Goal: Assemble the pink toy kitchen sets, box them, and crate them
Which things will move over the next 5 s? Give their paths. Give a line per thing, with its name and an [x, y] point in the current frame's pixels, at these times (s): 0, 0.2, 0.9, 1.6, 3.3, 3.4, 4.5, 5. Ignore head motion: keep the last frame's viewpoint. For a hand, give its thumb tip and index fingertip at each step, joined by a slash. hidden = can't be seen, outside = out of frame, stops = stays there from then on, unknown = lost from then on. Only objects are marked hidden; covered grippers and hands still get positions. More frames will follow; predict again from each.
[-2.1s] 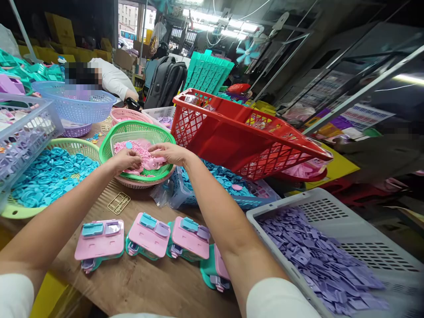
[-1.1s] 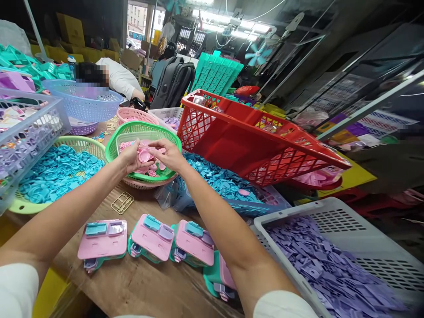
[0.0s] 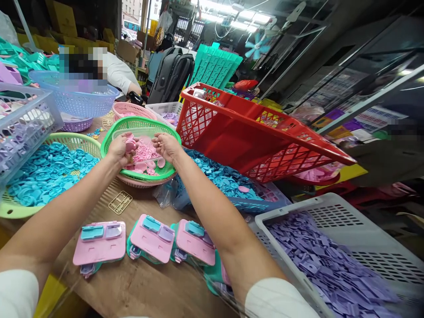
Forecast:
left hand: [135, 137]/[133, 134] [132, 140]/[128, 133] [136, 141]/[134, 141] [140, 161]/[138, 163] unknown
right hand: [151, 140]/[154, 140] [138, 154]/[148, 150] [146, 143]/[149, 146] [145, 140]/[149, 147] [241, 304]/[225, 313] outside outside outside

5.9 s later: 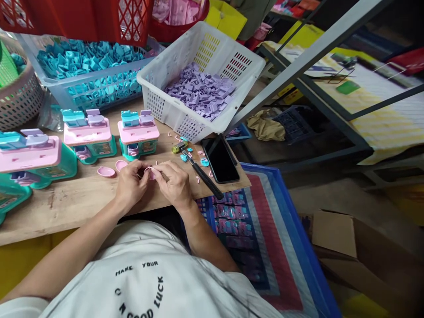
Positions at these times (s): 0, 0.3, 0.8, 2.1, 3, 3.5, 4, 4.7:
pink round toy dish: [150, 173] [148, 173] [143, 168] [135, 134] stops
pink round toy dish: [121, 165] [121, 165] [121, 165] [121, 169] [135, 176] [141, 173] [144, 175] [126, 171]
left hand: [148, 170]/[150, 172] [146, 170]/[149, 173] [145, 164]/[147, 168] [120, 168]/[115, 166] [143, 169]/[138, 176] [146, 169]/[141, 172] [146, 172]/[142, 175] [131, 165]/[127, 172]
right hand: [154, 169]/[151, 173] [151, 170]/[151, 177] [146, 178]/[146, 171] [156, 168]/[159, 168] [140, 178]/[143, 177] [154, 168]/[154, 169] [150, 167]/[149, 168] [133, 178]/[132, 171]

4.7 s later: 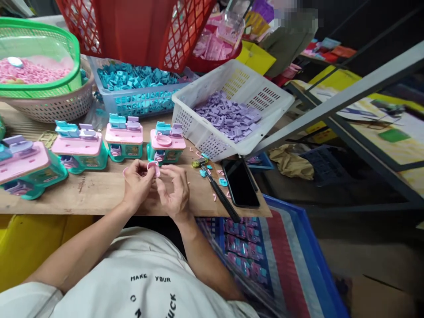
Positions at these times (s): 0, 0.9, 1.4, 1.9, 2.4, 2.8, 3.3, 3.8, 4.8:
pink round toy dish: [153, 169] [114, 133] [118, 133] stops
pink round toy dish: [130, 171] [130, 171] [132, 171] [132, 173] [145, 180] [145, 180] [144, 180] [140, 180] [65, 151]
left hand: [158, 165]/[151, 171] [104, 147]/[115, 142] [130, 167]/[132, 161] [140, 173]/[138, 175] [150, 177]/[145, 177] [146, 177]/[145, 179] [146, 179]/[146, 181] [142, 178]/[142, 181] [55, 162]/[66, 153]
right hand: [158, 177]/[158, 170] [118, 136]/[122, 143] [169, 172]/[165, 170] [174, 182]/[177, 187] [150, 177]/[153, 182] [150, 177]/[152, 182] [150, 178]/[153, 183] [143, 176]/[146, 179] [67, 153]/[77, 157]

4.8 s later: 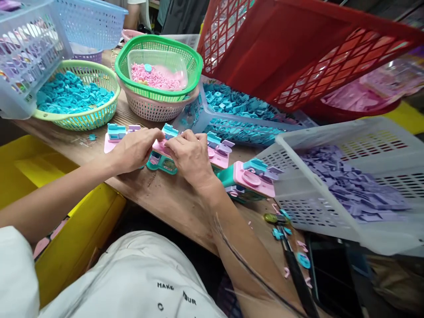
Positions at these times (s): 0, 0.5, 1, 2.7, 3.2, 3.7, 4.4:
left hand: [150, 148]/[161, 144] [156, 150]/[160, 144] [189, 178]/[209, 175] unknown
right hand: [164, 145]/[165, 150] [164, 146]/[158, 150] [255, 221]/[252, 217] [193, 56]/[182, 53] [177, 83]/[170, 92] [174, 87]/[170, 91] [206, 69]/[196, 66]

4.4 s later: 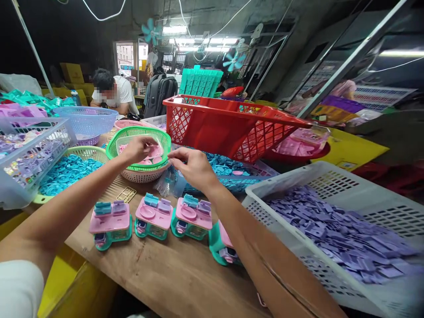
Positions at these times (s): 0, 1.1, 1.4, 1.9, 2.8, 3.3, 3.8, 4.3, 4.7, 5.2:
pink round toy dish: [152, 150] [187, 275] [188, 278] [200, 276] [206, 285] [205, 283] [195, 284] [108, 223] [102, 225] hidden
left hand: [150, 149]/[155, 150] [195, 291]/[192, 267] [194, 280]/[193, 280] [206, 271]/[200, 267] [207, 280]/[201, 281] [200, 278]/[201, 288] [195, 277]/[187, 277] [99, 220]/[96, 214] [105, 220]/[103, 210] [103, 223]/[103, 212]
right hand: [171, 160]/[164, 158] [225, 287]/[221, 289] [225, 286]/[220, 284] [228, 285]/[224, 286] [213, 285]/[216, 291] [211, 286]/[211, 296] [196, 300]/[193, 293] [107, 229]/[112, 230] [94, 234]/[103, 230] [103, 233]/[102, 235]

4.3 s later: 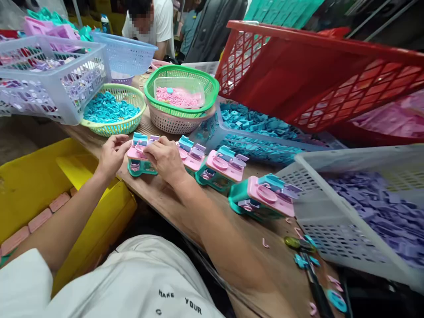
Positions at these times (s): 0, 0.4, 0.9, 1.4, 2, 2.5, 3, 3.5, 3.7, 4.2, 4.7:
handful of blue plastic parts: hidden hidden hidden hidden hidden hidden [115, 123] [115, 121] [113, 115] [108, 104] [105, 108]
left hand: [134, 143]/[130, 141] [137, 148]/[135, 141] [135, 150]/[134, 144] [135, 156]/[135, 148] [108, 128]/[113, 125] [108, 121]/[112, 120] [115, 125]/[114, 126] [114, 125]/[114, 121] [111, 119]/[109, 114] [96, 92]/[106, 98] [100, 96]/[106, 98]
right hand: [141, 153]/[144, 157] [129, 155]/[135, 156] [136, 156]/[135, 158] [140, 158]/[144, 162] [117, 122]/[117, 125] [120, 122]/[115, 121] [120, 127]/[117, 125] [119, 124]/[117, 122] [115, 118]/[116, 117] [110, 99]/[111, 100] [102, 95]/[103, 101]

